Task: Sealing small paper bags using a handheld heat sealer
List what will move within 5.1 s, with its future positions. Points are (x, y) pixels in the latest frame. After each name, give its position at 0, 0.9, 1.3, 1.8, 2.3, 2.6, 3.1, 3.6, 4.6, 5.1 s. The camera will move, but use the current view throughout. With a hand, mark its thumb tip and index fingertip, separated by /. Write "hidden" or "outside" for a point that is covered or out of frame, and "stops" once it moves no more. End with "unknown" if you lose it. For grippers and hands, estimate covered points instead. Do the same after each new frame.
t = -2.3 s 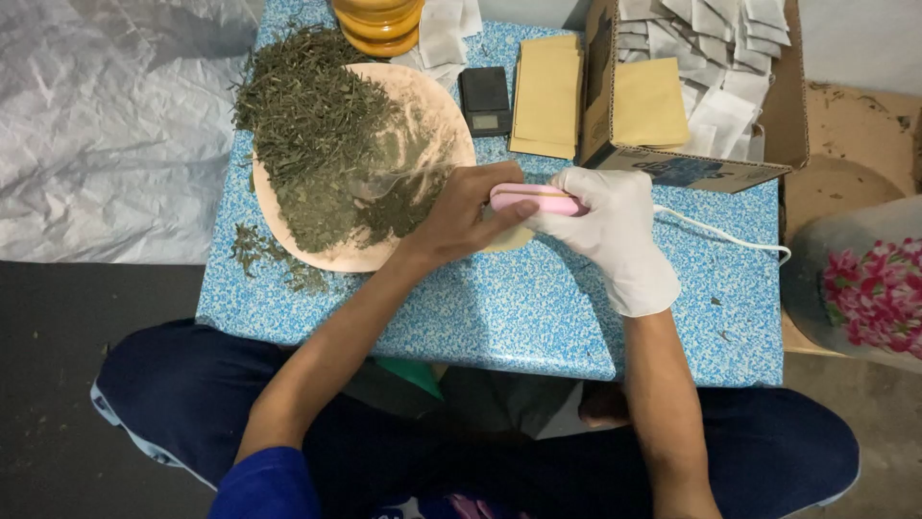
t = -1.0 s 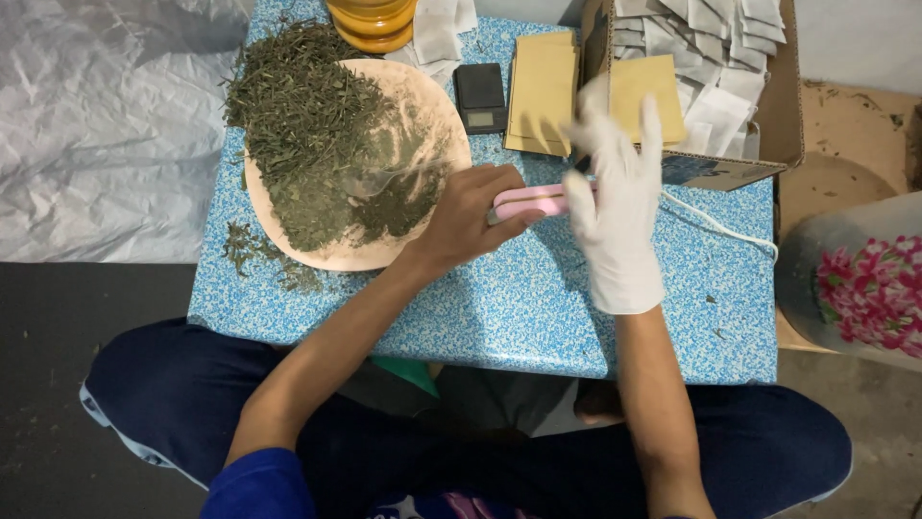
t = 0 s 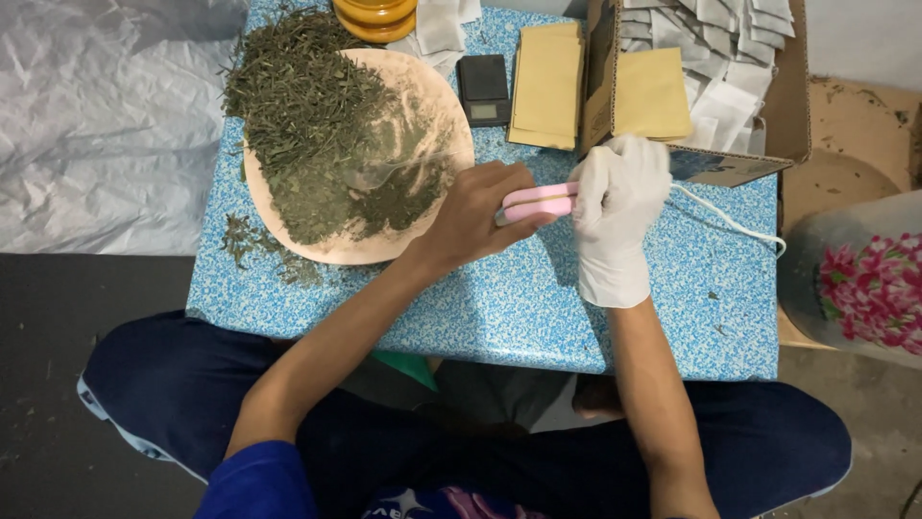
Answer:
pink handheld heat sealer: (550, 200) (558, 210) (558, 211) (578, 200) (583, 201) (586, 202) (587, 201) (588, 204) (597, 201) (684, 174)
small brown paper bag: hidden hidden hidden (521, 219) (532, 213) (535, 215) (535, 215) (537, 216) (544, 210) (500, 170)
left hand: (554, 216)/(528, 208) (566, 226)/(538, 215) (569, 229)/(540, 215) (569, 231)/(551, 196) (577, 217)/(576, 205) (578, 217)/(580, 210) (575, 216)/(582, 213) (576, 216)/(583, 211) (573, 214)/(577, 211) (491, 158)/(501, 159)
right hand: (577, 177)/(585, 185) (591, 180)/(584, 193) (591, 183)/(571, 201) (586, 194)/(594, 194) (598, 193)/(602, 194) (633, 173)/(599, 194) (636, 170)/(594, 189) (647, 164)/(597, 190) (617, 188)/(606, 184) (725, 148)/(713, 166)

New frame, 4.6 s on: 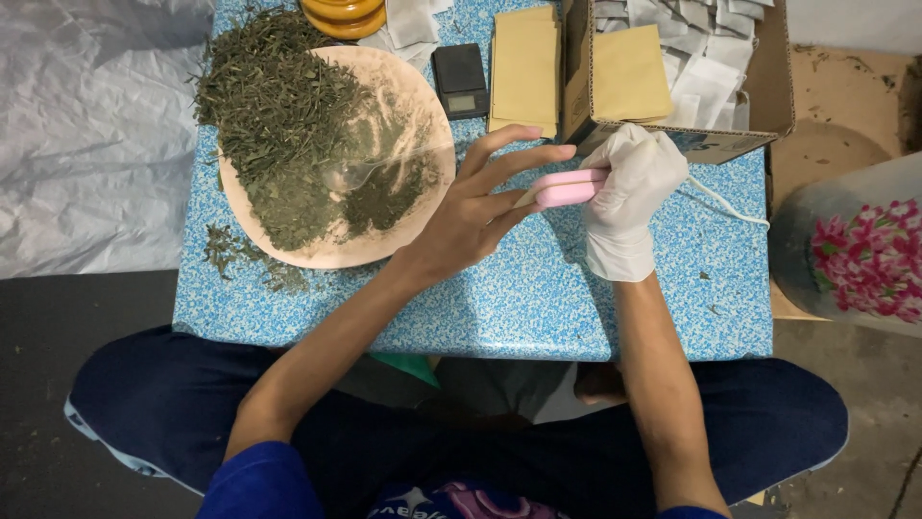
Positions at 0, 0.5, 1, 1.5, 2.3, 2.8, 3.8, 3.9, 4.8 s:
pink handheld heat sealer: (579, 186) (665, 153) (629, 147) (573, 167) (563, 180) (547, 193) (557, 195) stops
small brown paper bag: (524, 199) (475, 161) (520, 182) (528, 200) (529, 209) (518, 220) (524, 226) (525, 225) hidden
left hand: (554, 201)/(557, 198) (464, 149)/(476, 150) (511, 169)/(527, 165) (524, 182)/(539, 175) (532, 191)/(545, 184) (551, 214)/(537, 179) (549, 213)/(546, 204) stops
right hand: (597, 172)/(589, 168) (705, 123)/(695, 143) (659, 122)/(618, 142) (602, 132)/(587, 148) (623, 145)/(585, 174) (588, 158)/(564, 183) (587, 163)/(572, 182) (592, 161)/(575, 182) (611, 161)/(575, 178)

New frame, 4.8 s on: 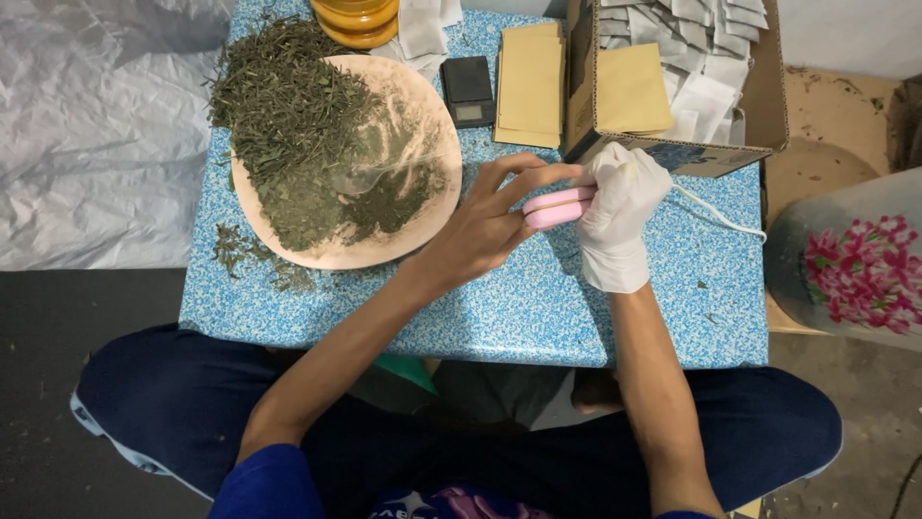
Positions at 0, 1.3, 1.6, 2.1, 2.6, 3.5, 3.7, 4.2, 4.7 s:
pink handheld heat sealer: (569, 205) (582, 200) (687, 154) (656, 154) (580, 176) (556, 194) (555, 195) (542, 209) (553, 204)
small brown paper bag: hidden hidden (495, 171) (524, 199) (529, 210) (525, 228) (526, 228) (525, 245) (522, 233)
left hand: (558, 224)/(558, 214) (555, 219)/(566, 207) (496, 180)/(507, 167) (527, 198)/(514, 195) (528, 203)/(525, 194) (530, 209)/(530, 196) (528, 211)/(526, 198) (554, 231)/(534, 205) (551, 226)/(547, 201)
right hand: (616, 172)/(580, 188) (622, 170)/(594, 185) (751, 124)/(726, 149) (710, 122)/(679, 151) (602, 142)/(588, 163) (596, 163)/(570, 184) (596, 161)/(569, 184) (579, 172)/(558, 195) (575, 177)/(572, 190)

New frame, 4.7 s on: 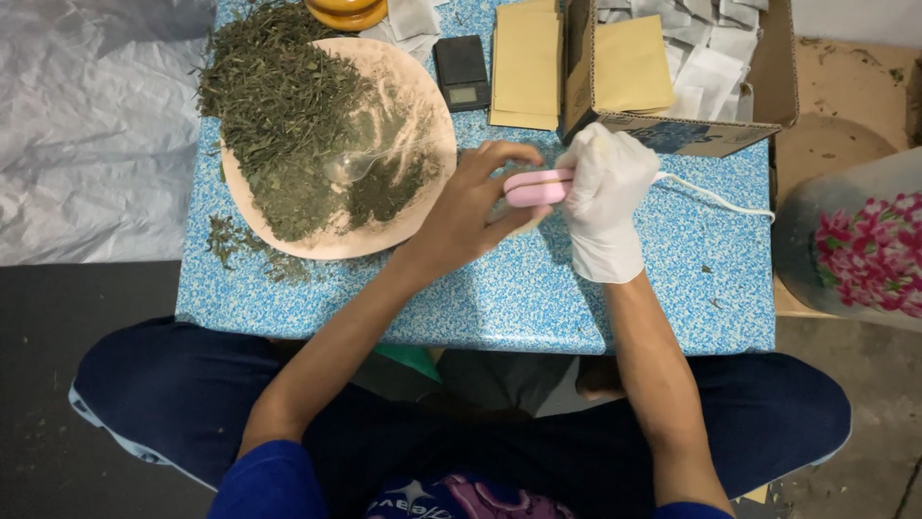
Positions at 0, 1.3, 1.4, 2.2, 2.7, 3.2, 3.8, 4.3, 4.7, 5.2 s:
pink handheld heat sealer: (549, 187) (564, 188) (565, 188) (597, 169) (634, 147) (569, 158) (538, 192) (548, 216) stops
small brown paper bag: (516, 218) hidden hidden (525, 183) (494, 162) (473, 140) (477, 157) (490, 184) (495, 196) (520, 169)
left hand: (546, 210)/(541, 184) (560, 198)/(581, 179) (561, 200)/(582, 179) (547, 188)/(566, 169) (493, 159)/(512, 159) (461, 143)/(477, 180) (483, 140)/(473, 151) (491, 140)/(493, 100) (491, 152)/(528, 139) (521, 175)/(507, 186)
right hand: (570, 158)/(568, 172) (611, 144)/(571, 173) (609, 147)/(572, 172) (640, 123)/(610, 153) (695, 99)/(627, 140) (586, 119)/(585, 146) (511, 155)/(548, 173) (538, 131)/(528, 100) (529, 163)/(533, 159) (533, 148)/(543, 143)

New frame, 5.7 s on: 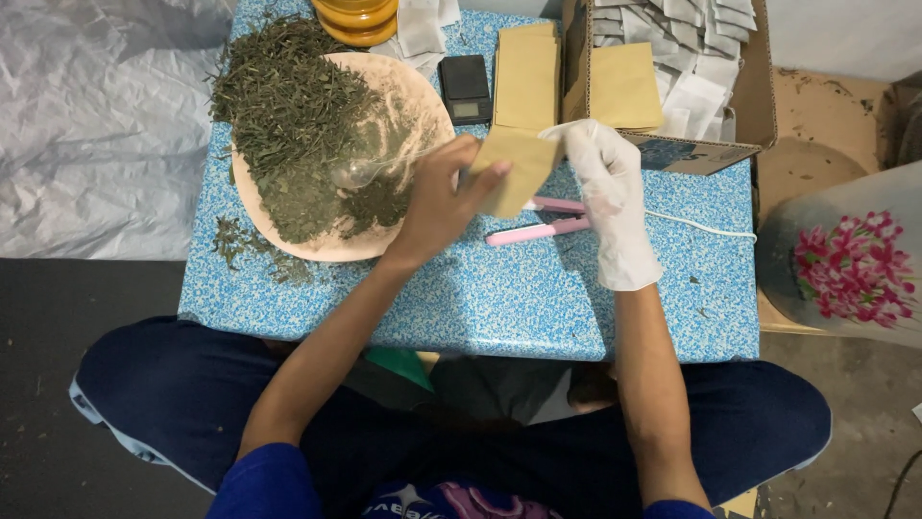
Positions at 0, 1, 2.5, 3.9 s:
pink handheld heat sealer: (552, 219) (549, 194) (557, 159) (536, 172)
small brown paper bag: (514, 170) (501, 154) (523, 180) (485, 189)
left hand: (508, 165)/(495, 183) (484, 137)/(497, 130) (505, 168)/(517, 162) (521, 189)/(518, 156)
right hand: (564, 132)/(547, 144) (521, 219)/(533, 169) (508, 193)/(556, 148) (520, 183)/(525, 168)

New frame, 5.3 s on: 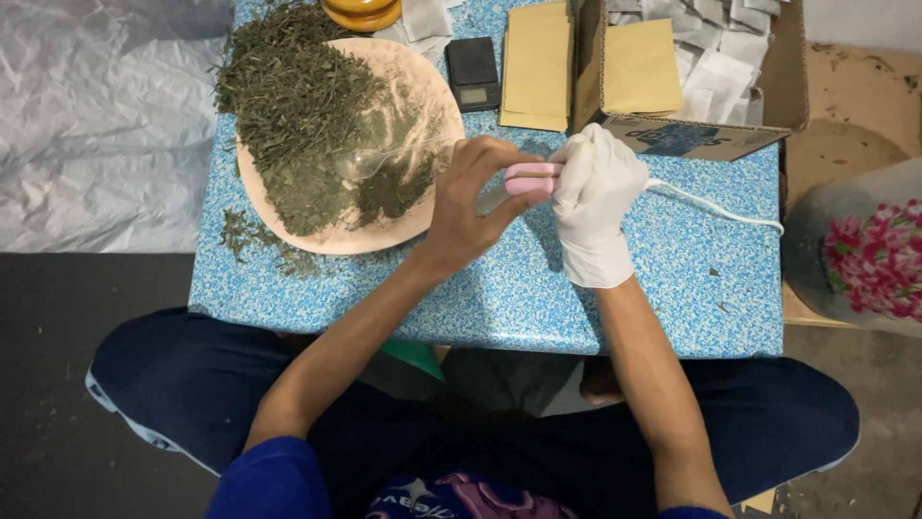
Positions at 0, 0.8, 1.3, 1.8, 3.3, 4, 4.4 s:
pink handheld heat sealer: (543, 177) (562, 176) (566, 181) (574, 183) (671, 142) (590, 144) (566, 156)
small brown paper bag: (493, 198) (513, 202) (515, 201) (525, 196) (493, 152) (522, 168) (526, 165)
left hand: (549, 194)/(540, 160) (556, 200)/(546, 181) (549, 193)/(550, 190) (550, 193)/(559, 193) (481, 134)/(491, 120) (518, 156)/(526, 157) (517, 160)/(523, 153)
right hand: (540, 184)/(564, 163) (581, 148)/(583, 164) (576, 146)/(572, 172) (593, 141)/(584, 170) (652, 118)/(691, 141) (545, 156)/(586, 125) (510, 198)/(568, 106)

